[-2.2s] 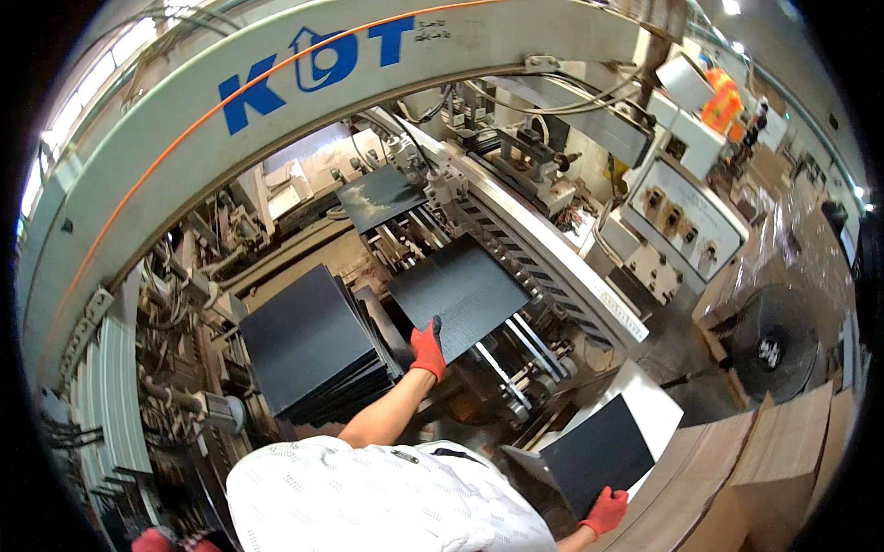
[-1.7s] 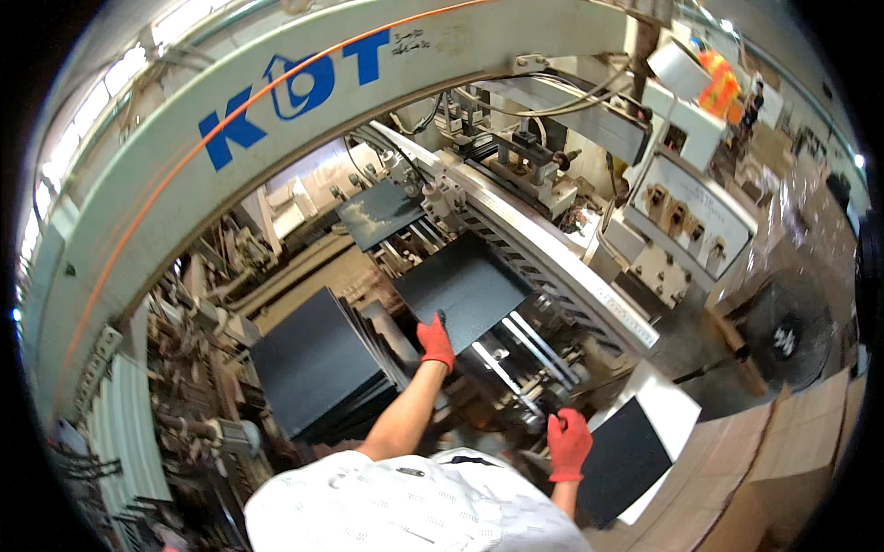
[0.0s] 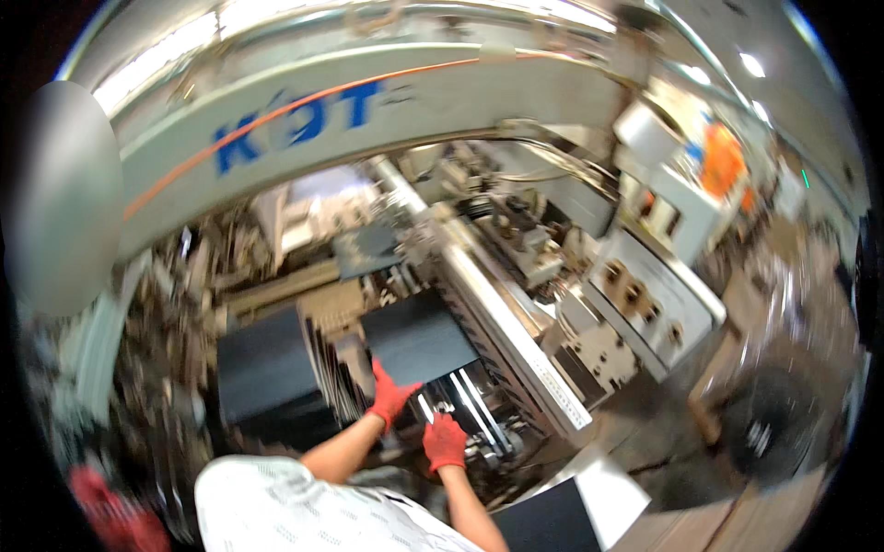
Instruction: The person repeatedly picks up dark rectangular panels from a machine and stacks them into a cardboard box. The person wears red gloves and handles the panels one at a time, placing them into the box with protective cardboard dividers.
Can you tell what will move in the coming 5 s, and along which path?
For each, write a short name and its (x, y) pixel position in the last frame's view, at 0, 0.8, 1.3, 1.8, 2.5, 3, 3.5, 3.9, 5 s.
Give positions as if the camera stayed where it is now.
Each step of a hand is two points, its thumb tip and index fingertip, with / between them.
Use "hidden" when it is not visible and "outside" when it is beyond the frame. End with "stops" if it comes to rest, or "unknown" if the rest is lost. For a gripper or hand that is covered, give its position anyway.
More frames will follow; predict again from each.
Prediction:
dark rectangular panel: (417, 339) (413, 342) (413, 342) (413, 342) (413, 342) (412, 362) (482, 491) (534, 537) (546, 527)
dark rectangular panel: (265, 366) (265, 366) (260, 371) (262, 371) (273, 409) (279, 409) (371, 388) (407, 393) (409, 350)
left hand: (420, 384)/(378, 356) (347, 427)/(347, 412) (251, 425)/(228, 421) (252, 425)/(239, 429) (270, 480)/(270, 468) (254, 440)/(254, 428) (316, 409)/(325, 406) (369, 404)/(382, 404) (380, 362)/(376, 363)
right hand: (427, 425)/(436, 421) (451, 424)/(465, 422) (446, 417)/(462, 404) (447, 418)/(463, 407) (405, 422)/(407, 423) (414, 407)/(410, 405) outside/(474, 551) outside (441, 443)/(450, 434)

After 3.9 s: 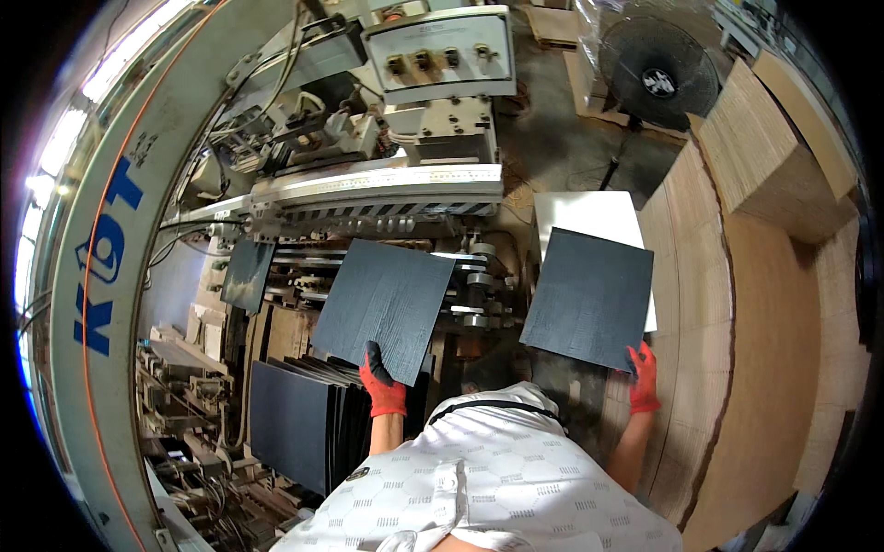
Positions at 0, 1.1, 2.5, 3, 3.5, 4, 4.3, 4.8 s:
dark rectangular panel: (590, 299) (570, 292) stops
dark rectangular panel: (385, 306) (343, 286) (337, 275) (336, 266) (327, 278) (323, 291) stops
left hand: (372, 344)/(379, 334) (347, 312)/(347, 317) (392, 293)/(358, 320) (385, 300)/(350, 329) (389, 296)/(355, 321) (372, 307)/(375, 312) (380, 300)/(387, 304) (381, 306)/(387, 305)
right hand: (633, 351)/(629, 343) (448, 310)/(446, 298) (444, 311)/(446, 302) (441, 316)/(443, 310) (445, 312)/(448, 305) (440, 312)/(443, 306) (447, 305)/(450, 299) (446, 307)/(447, 297)

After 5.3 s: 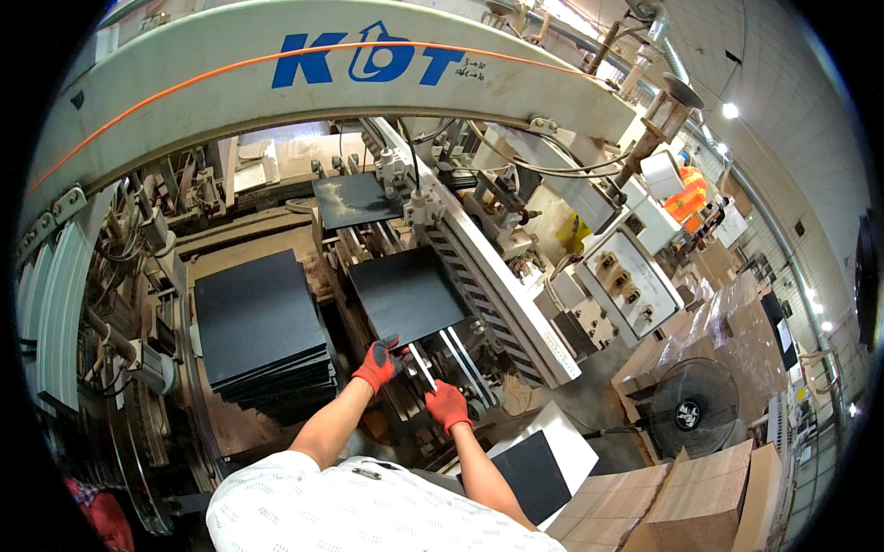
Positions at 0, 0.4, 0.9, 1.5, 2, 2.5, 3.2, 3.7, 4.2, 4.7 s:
left hand: (395, 336)/(400, 339) (395, 332)/(397, 336) (396, 335)/(404, 335) (401, 350)/(402, 338) (383, 349)/(394, 347) (390, 351)/(400, 349) (378, 361)/(379, 353) (389, 363)/(394, 352) (383, 355)/(389, 351) (382, 362)/(383, 370)

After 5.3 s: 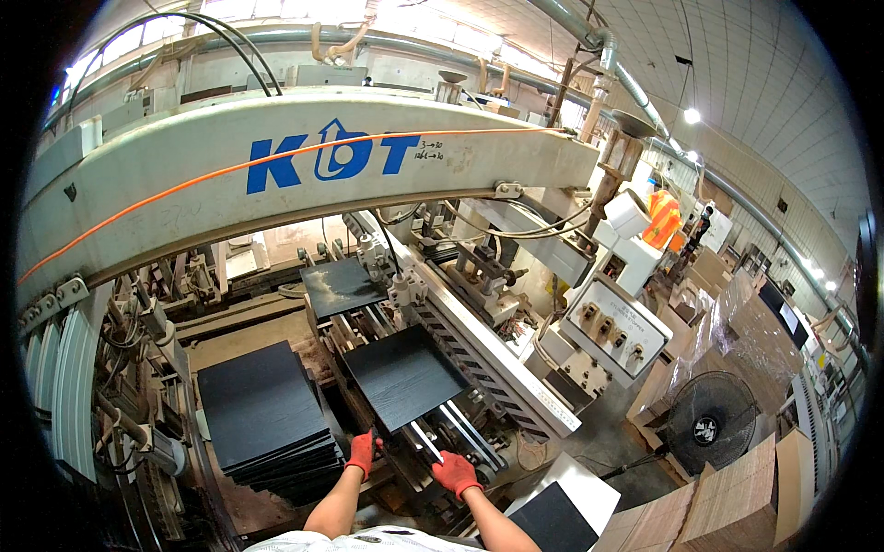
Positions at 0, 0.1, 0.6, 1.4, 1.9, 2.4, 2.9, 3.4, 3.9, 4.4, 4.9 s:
left hand: (374, 428)/(379, 439) (352, 417)/(364, 425) (388, 413)/(393, 420) (379, 412)/(392, 415) (381, 410)/(400, 413) (380, 410)/(398, 414) (382, 411)/(396, 414) (379, 411)/(391, 413) (382, 409)/(394, 412) (384, 411)/(395, 415) (371, 438)/(362, 424)

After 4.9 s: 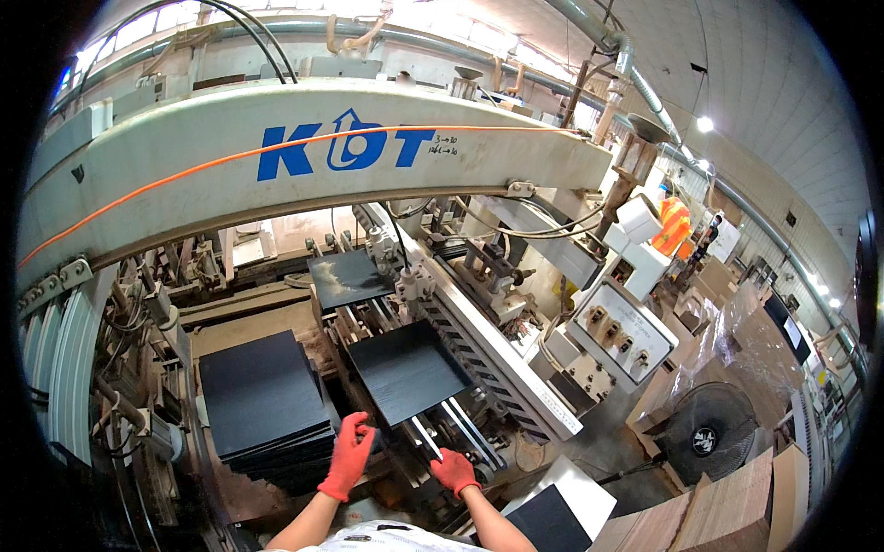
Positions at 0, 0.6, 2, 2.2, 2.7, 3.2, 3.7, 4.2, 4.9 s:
dark rectangular panel: (409, 371) (409, 371) (409, 371) (409, 371) (409, 371) (404, 371) (385, 372) (436, 418) (517, 521)
dark rectangular panel: (262, 393) (261, 394) (270, 421) (271, 421) (272, 421) (268, 421) (254, 428) (267, 420) (403, 398)
left hand: (373, 432)/(364, 417) (234, 451)/(207, 445) (271, 476)/(266, 468) (272, 471)/(272, 467) (274, 467)/(279, 468) (274, 474)/(264, 464) (267, 481)/(253, 467) (271, 472)/(264, 461) (380, 425)/(376, 422)
right hand: (434, 461)/(440, 460) (433, 461)/(440, 461) (433, 462)/(441, 461) (433, 461)/(442, 460) (431, 460)/(442, 459) (430, 401)/(425, 402) (414, 394)/(410, 393) (474, 445)/(469, 451) outside

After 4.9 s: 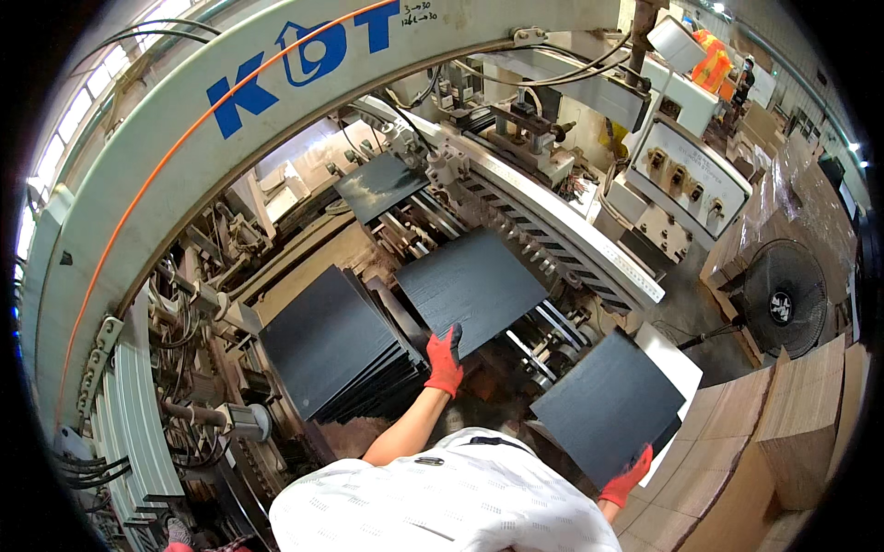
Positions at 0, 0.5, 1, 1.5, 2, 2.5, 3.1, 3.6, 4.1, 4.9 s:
dark rectangular panel: (608, 407) (615, 413) (616, 415) (615, 404) (632, 433) (626, 453) (636, 453) (628, 427) (622, 423) (642, 415)
dark rectangular panel: (471, 290) (460, 270) (468, 260) (464, 258) (466, 257) (465, 256) (457, 254) (461, 256) (469, 257) (459, 260)
left hand: (453, 327)/(449, 324) (451, 301)/(444, 298) (452, 286)/(443, 283) (447, 283)/(446, 280) (449, 281)/(447, 281) (448, 278)/(445, 277) (438, 278)/(435, 278) (444, 279)/(438, 279) (482, 299)/(441, 281) (475, 299)/(432, 276)
right hand: (646, 455)/(647, 445) (648, 449)/(647, 444) (647, 452)/(648, 448) (638, 428)/(638, 429) (634, 481)/(639, 482) (625, 508)/(637, 504) (655, 499)/(655, 500) (651, 458)/(642, 466) (663, 441)/(661, 458) (588, 396)/(592, 392)

